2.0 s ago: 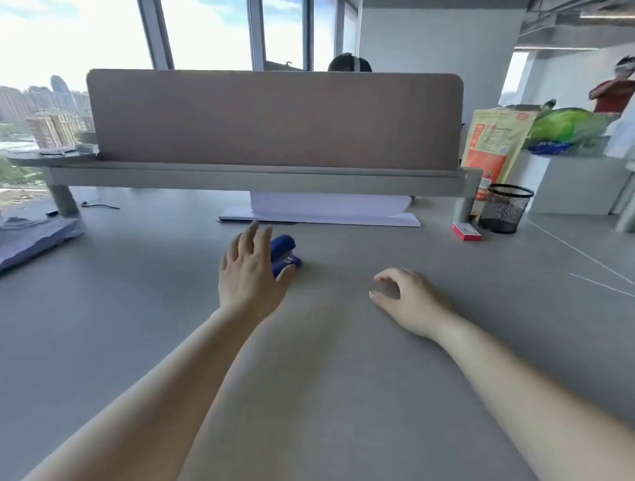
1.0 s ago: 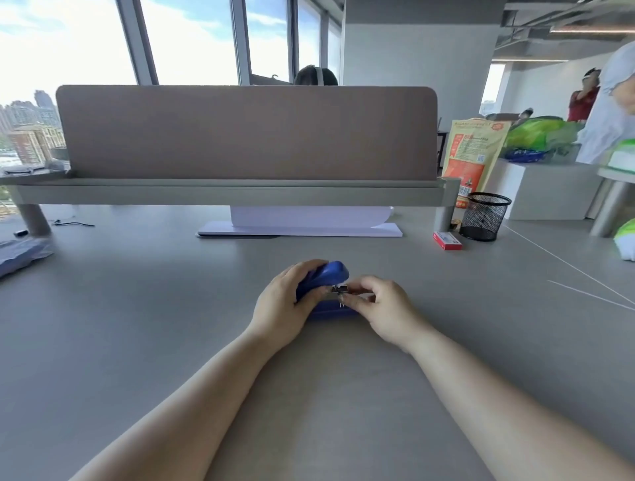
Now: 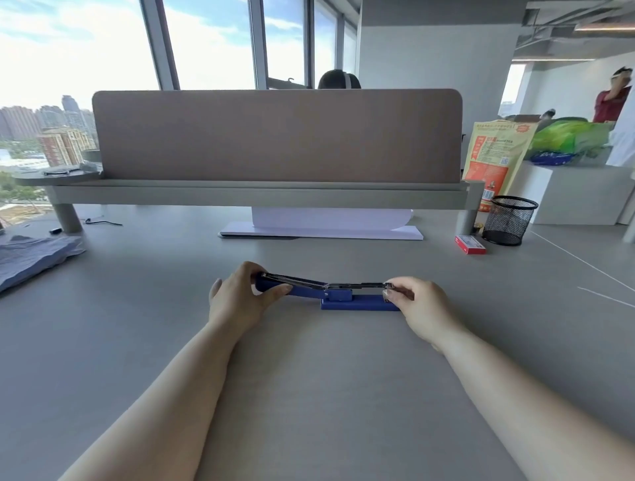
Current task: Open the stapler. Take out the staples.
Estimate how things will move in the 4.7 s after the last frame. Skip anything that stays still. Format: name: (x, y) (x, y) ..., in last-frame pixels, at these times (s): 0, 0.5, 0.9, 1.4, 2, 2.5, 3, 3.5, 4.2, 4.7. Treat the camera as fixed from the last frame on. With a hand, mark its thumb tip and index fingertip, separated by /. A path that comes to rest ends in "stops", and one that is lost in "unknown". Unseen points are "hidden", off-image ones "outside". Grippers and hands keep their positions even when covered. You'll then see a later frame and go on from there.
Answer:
red and white staple box: (470, 244) (470, 244) (470, 244) (470, 244) (503, 286) (513, 322) (506, 326) (503, 327) (497, 337) (491, 332)
left hand: (286, 282)/(264, 274) (297, 276)/(273, 260) (470, 336)/(463, 298) (491, 328)/(468, 289) (492, 331)/(466, 300) (499, 338)/(476, 301) (501, 343)/(488, 306) (497, 342)/(484, 311) (498, 343)/(487, 319) (487, 341)/(481, 311)
right hand: (387, 291)/(381, 290) (391, 287)/(393, 276) (493, 292)/(495, 279) (466, 259)/(478, 237) (504, 306)/(501, 289) (527, 338)/(526, 335) (521, 338)/(514, 319) (526, 351)/(523, 313) (534, 357)/(524, 322) (541, 340)/(531, 324)

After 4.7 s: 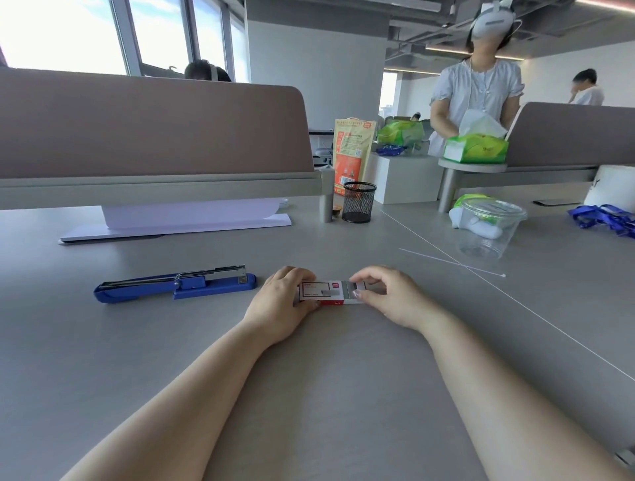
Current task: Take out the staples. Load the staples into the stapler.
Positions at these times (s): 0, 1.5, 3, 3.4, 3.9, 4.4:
silver strip of staples: hidden (366, 273) (235, 265) (224, 272) (224, 262) (216, 274)
left hand: (318, 300)/(314, 276) (315, 294)/(313, 278) (182, 286)/(178, 264) (176, 285)/(176, 266) (176, 292)/(176, 276) (174, 290)/(177, 275)
right hand: (355, 291)/(350, 280) (374, 263)/(376, 269) (244, 256)/(248, 261) (232, 260)/(225, 256) (231, 265)/(230, 255) (223, 276)/(220, 268)

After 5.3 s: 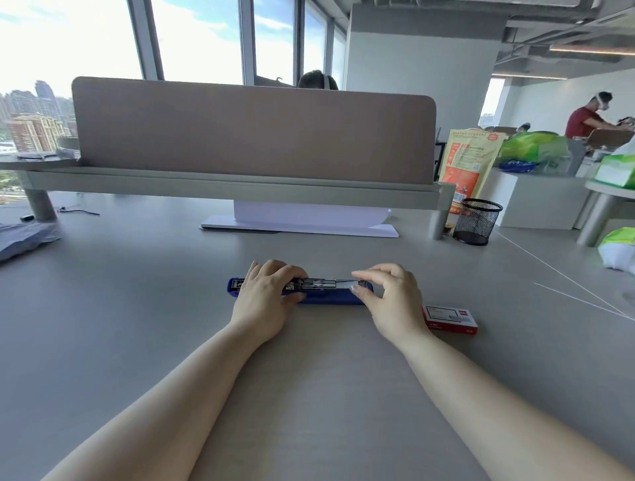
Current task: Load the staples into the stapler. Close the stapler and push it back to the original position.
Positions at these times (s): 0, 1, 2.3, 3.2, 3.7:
blue stapler: (306, 291) (304, 292) (337, 288) (345, 289) (345, 279)
red and white staple box: (449, 319) (449, 319) (449, 319) (433, 306) (424, 298)
left hand: (302, 289)/(306, 273) (270, 265)/(238, 257) (334, 306)/(333, 267) (352, 315)/(337, 268) (348, 302)/(334, 260)
right hand: (353, 284)/(351, 271) (355, 295)/(359, 281) (387, 290)/(357, 267) (421, 309)/(409, 292) (436, 315)/(413, 295)

